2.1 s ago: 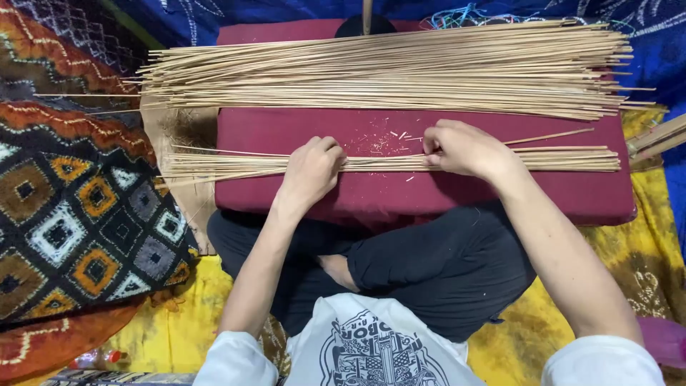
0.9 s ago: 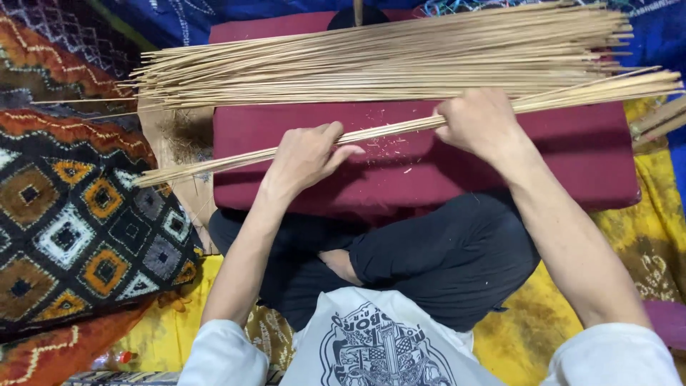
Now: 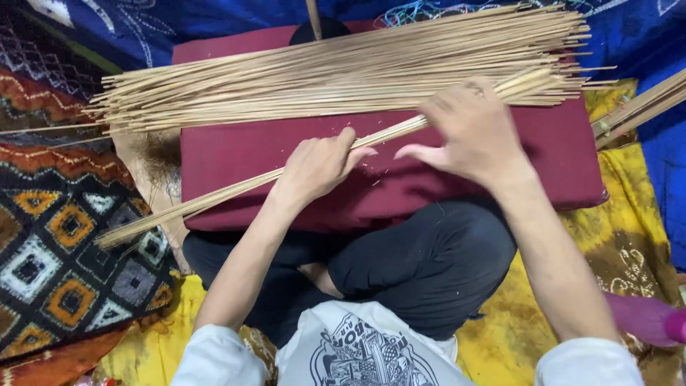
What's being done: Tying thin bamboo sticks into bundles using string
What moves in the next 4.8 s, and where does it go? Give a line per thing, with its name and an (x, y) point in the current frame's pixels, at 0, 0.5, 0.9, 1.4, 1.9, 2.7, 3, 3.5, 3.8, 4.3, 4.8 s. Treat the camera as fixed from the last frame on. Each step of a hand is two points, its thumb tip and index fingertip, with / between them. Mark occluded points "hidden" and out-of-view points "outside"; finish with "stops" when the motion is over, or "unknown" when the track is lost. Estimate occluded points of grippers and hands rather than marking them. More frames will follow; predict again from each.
small bundle of bamboo sticks: (334, 155) (316, 155) (297, 165) (279, 177) (290, 174) (310, 168) (333, 162) (333, 164) (339, 162) (346, 162) (351, 162)
left hand: (371, 151)/(341, 144) (365, 154)/(340, 140) (363, 154)/(336, 138) (362, 161)/(350, 151) (356, 168)/(342, 161) (342, 166)/(324, 165) (330, 167)/(312, 164) (333, 167)/(318, 165) (327, 165)/(325, 154) stops
right hand: (394, 152)/(423, 106) (552, 64)/(501, 37) (539, 63)/(493, 36) (371, 161)/(370, 144) (384, 165)/(388, 154) (381, 165)/(386, 161) (388, 160)/(394, 157) (387, 163)/(393, 157) (388, 163)/(385, 161) (401, 164)/(399, 153) (401, 165)/(399, 151)

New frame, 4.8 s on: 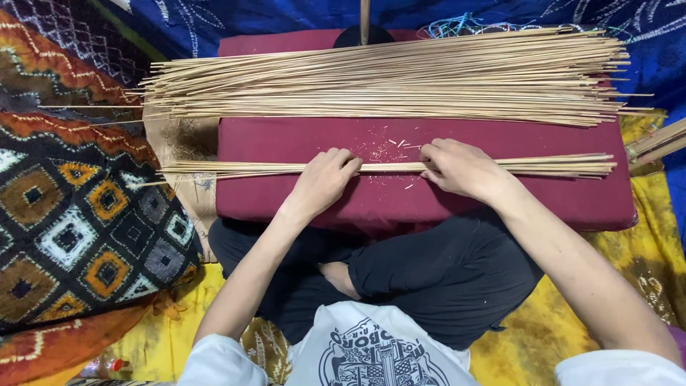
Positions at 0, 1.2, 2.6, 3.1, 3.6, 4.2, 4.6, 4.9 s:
left hand: (356, 171)/(358, 162) (366, 116)/(375, 113) (371, 133)/(378, 129) (373, 136)/(383, 132) (372, 136)/(375, 134) (371, 135)/(378, 128) stops
right hand: (429, 174)/(427, 161) (417, 111)/(416, 111) (437, 123)/(431, 121) (436, 121)/(427, 122) stops

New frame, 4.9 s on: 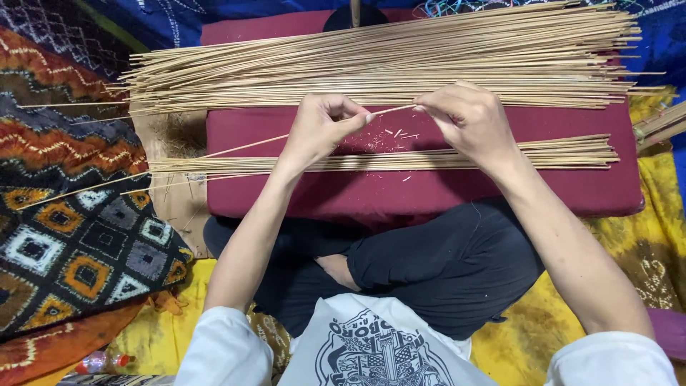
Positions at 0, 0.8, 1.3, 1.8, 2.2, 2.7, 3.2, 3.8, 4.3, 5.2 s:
left hand: (366, 119)/(370, 115) (364, 131)/(374, 126) (360, 132)/(372, 135) (364, 134)/(376, 136) (364, 132)/(373, 136) (370, 132)/(379, 134) (366, 131)/(377, 133) (366, 129)/(374, 130) stops
right hand: (425, 103)/(417, 105) (407, 127)/(396, 124) (409, 130)/(394, 127) (405, 128)/(394, 126) (398, 129)/(384, 129) (406, 129)/(392, 126) (407, 122)/(395, 123) (405, 119)/(398, 122) stops

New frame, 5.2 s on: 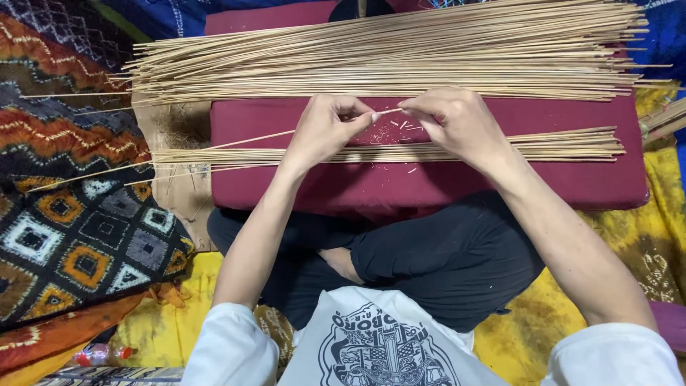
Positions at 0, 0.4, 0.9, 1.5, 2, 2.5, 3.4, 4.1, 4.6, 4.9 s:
single thin bamboo stick: (255, 139) (257, 138) (257, 135) (258, 130) (259, 132) (259, 135) (257, 139) (256, 126) (264, 130) (282, 130)
left hand: (368, 120)/(375, 122) (367, 119)/(375, 119) (375, 119)/(371, 122) (374, 118)/(385, 115) (371, 109)/(388, 100) (368, 120)/(379, 119) (374, 121)/(383, 121) (350, 113)/(359, 116) (362, 119)/(371, 117) (362, 121)/(370, 120)
right hand: (414, 110)/(406, 113) (413, 110)/(404, 111) (410, 111)/(401, 112) (412, 113)/(402, 110) (414, 117)/(402, 115) (413, 116)/(402, 111) (404, 120)/(390, 118) (403, 113)/(390, 106) (397, 118)/(384, 116) (397, 120)/(385, 116)

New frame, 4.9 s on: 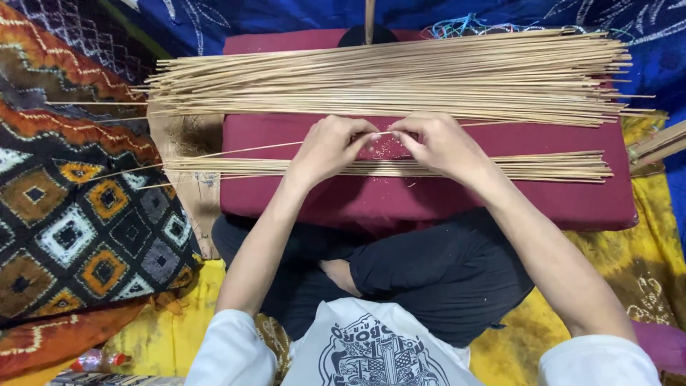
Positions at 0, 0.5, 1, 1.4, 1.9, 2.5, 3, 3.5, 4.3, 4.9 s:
single thin bamboo stick: (294, 144) (322, 123) (361, 131) (377, 128) (399, 123) (424, 127) (448, 139) (471, 137) (501, 140) (522, 155)
left hand: (370, 138)/(377, 138) (357, 126)/(363, 125) (369, 134)/(376, 135) (367, 133)/(373, 132) (356, 128)/(361, 126) (353, 135)/(360, 134) (363, 147)/(369, 146) (355, 143)/(361, 142) (357, 147)/(364, 146) (358, 151)/(365, 148)
right hand: (403, 139)/(392, 134) (422, 129)/(411, 125) (404, 135)/(396, 130) (406, 132)/(398, 127) (407, 130)/(401, 123) (401, 135)/(393, 130) (393, 147)/(384, 142) (403, 144)/(395, 140) (402, 148)/(395, 145) (401, 152)/(394, 150)

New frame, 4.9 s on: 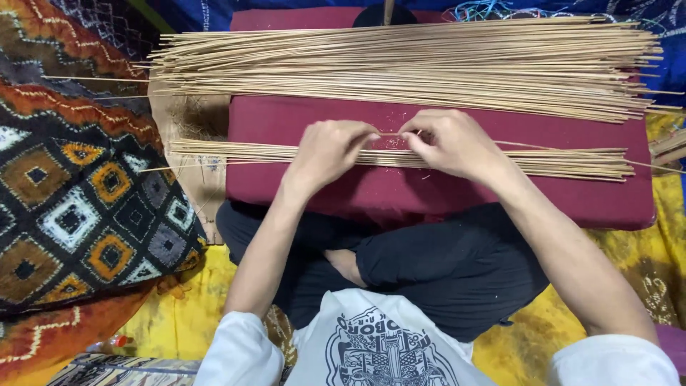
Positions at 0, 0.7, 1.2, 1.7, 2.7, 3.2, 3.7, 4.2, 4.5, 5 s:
single thin bamboo stick: (541, 147) (544, 137) (544, 131) (546, 127) (555, 142) (549, 151) (533, 143) (480, 156) (464, 149) (435, 140)
left hand: (368, 138)/(375, 136) (359, 141)/(364, 140) (362, 139)/(369, 138) (357, 134)/(366, 135) (332, 127)/(337, 128) (328, 134)/(341, 132) (302, 141)/(311, 135) (346, 137)/(355, 133) (353, 137)/(362, 133) (321, 132)/(329, 126)
right hand: (413, 140)/(406, 138) (407, 139)/(402, 137) (406, 139)/(399, 137) (411, 135)/(401, 133) (398, 136)/(390, 139) (389, 144)/(378, 142) (399, 145)/(393, 147) (393, 147)/(387, 151) (397, 146)/(390, 149) (402, 141)/(396, 145)

